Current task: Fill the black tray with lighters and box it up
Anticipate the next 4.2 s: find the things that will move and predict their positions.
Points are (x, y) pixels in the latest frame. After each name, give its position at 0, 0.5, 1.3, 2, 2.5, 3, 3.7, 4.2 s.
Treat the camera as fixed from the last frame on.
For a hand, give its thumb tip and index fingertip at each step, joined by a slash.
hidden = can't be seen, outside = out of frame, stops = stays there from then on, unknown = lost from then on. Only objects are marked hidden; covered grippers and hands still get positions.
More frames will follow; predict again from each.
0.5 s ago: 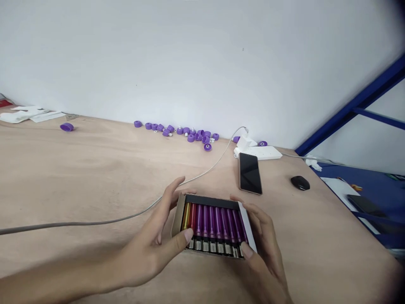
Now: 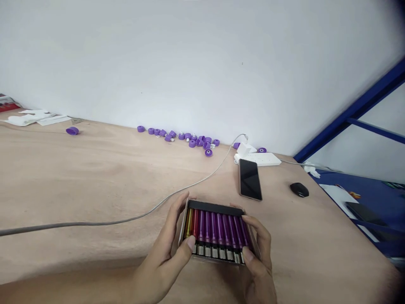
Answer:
left hand: (192, 232)/(187, 194) (194, 230)/(192, 197) (196, 208)/(201, 196) (189, 215)/(200, 204) (181, 243)/(201, 205) (197, 273)/(208, 209) (197, 254)/(215, 216) (193, 252)/(215, 229)
right hand: (246, 242)/(240, 217) (245, 238)/(247, 212) (241, 217)/(242, 213) (244, 219)/(231, 213) (249, 231)/(230, 215) (234, 259)/(227, 222) (235, 258)/(227, 234) (234, 252)/(225, 235)

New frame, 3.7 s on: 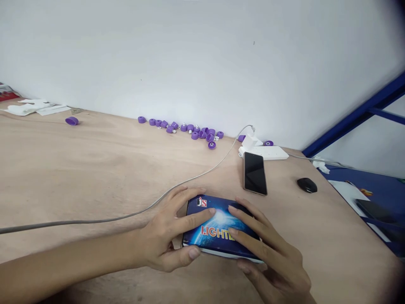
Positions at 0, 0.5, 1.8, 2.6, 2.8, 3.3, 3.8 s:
blue cardboard lighters box: (223, 229) (222, 227) (220, 222) stops
left hand: (199, 252)/(219, 212) (195, 248)/(220, 226) (195, 247)/(219, 239) (189, 243)/(206, 248) (185, 241)/(207, 242) (190, 244)/(211, 251) (189, 241)/(211, 253)
right hand: (240, 256)/(232, 232) (238, 250)/(230, 233) (235, 242)/(224, 242) (229, 244)/(218, 243) (230, 244)/(220, 252) (215, 246)/(207, 255) (214, 248)/(205, 255)

